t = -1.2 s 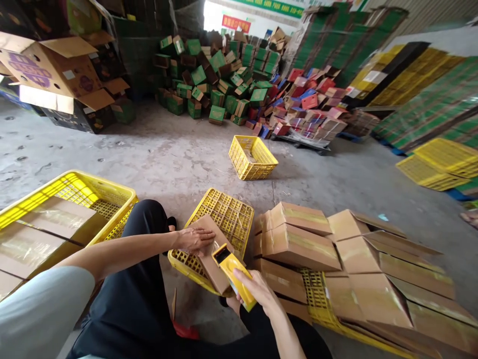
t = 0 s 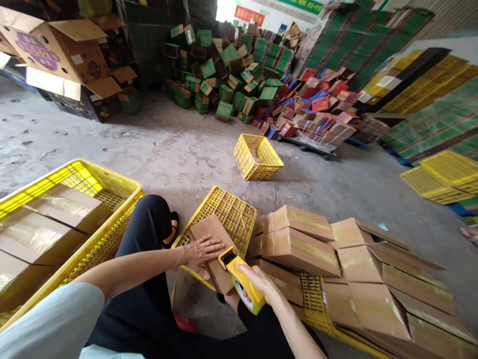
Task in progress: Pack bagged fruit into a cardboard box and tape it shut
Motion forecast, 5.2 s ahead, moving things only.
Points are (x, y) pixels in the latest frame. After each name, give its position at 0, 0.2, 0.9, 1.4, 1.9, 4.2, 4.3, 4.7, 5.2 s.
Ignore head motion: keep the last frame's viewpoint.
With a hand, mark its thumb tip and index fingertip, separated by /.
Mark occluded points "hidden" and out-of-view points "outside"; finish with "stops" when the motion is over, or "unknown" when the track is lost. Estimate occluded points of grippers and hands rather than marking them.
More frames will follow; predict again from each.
yellow tape dispenser: (243, 280) (242, 280) (245, 293) (238, 273) (237, 276) (245, 320) (245, 320) (244, 323) (246, 336)
small brown cardboard box: (217, 251) (217, 251) (218, 252) (215, 239) (215, 240) (219, 246) stops
left hand: (210, 277)/(225, 251) (211, 275)/(226, 252) (209, 276)/(225, 254) (210, 258)/(224, 239) (214, 267)/(228, 244) (215, 280)/(231, 259) (215, 283)/(232, 262) (219, 294)/(235, 275) (218, 306)/(236, 286)
right hand: (238, 263)/(240, 279) (236, 262)/(241, 284) (240, 277)/(242, 298) (234, 258)/(236, 279) (235, 263)/(235, 281) (245, 302)/(238, 322) (245, 303)/(237, 321) (243, 308)/(240, 328) (244, 317)/(242, 340)

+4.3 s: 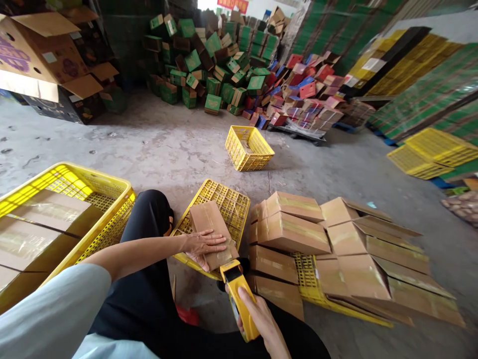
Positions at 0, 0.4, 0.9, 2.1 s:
yellow tape dispenser: (240, 299) (240, 302) (242, 313) (237, 304)
left hand: (211, 269)/(227, 248) (215, 278)/(230, 260) (215, 290)/(232, 270) (216, 211)/(212, 202)
right hand: (239, 283)/(234, 301) (238, 288)/(237, 307) (239, 296)/(239, 318) (233, 280)/(231, 297)

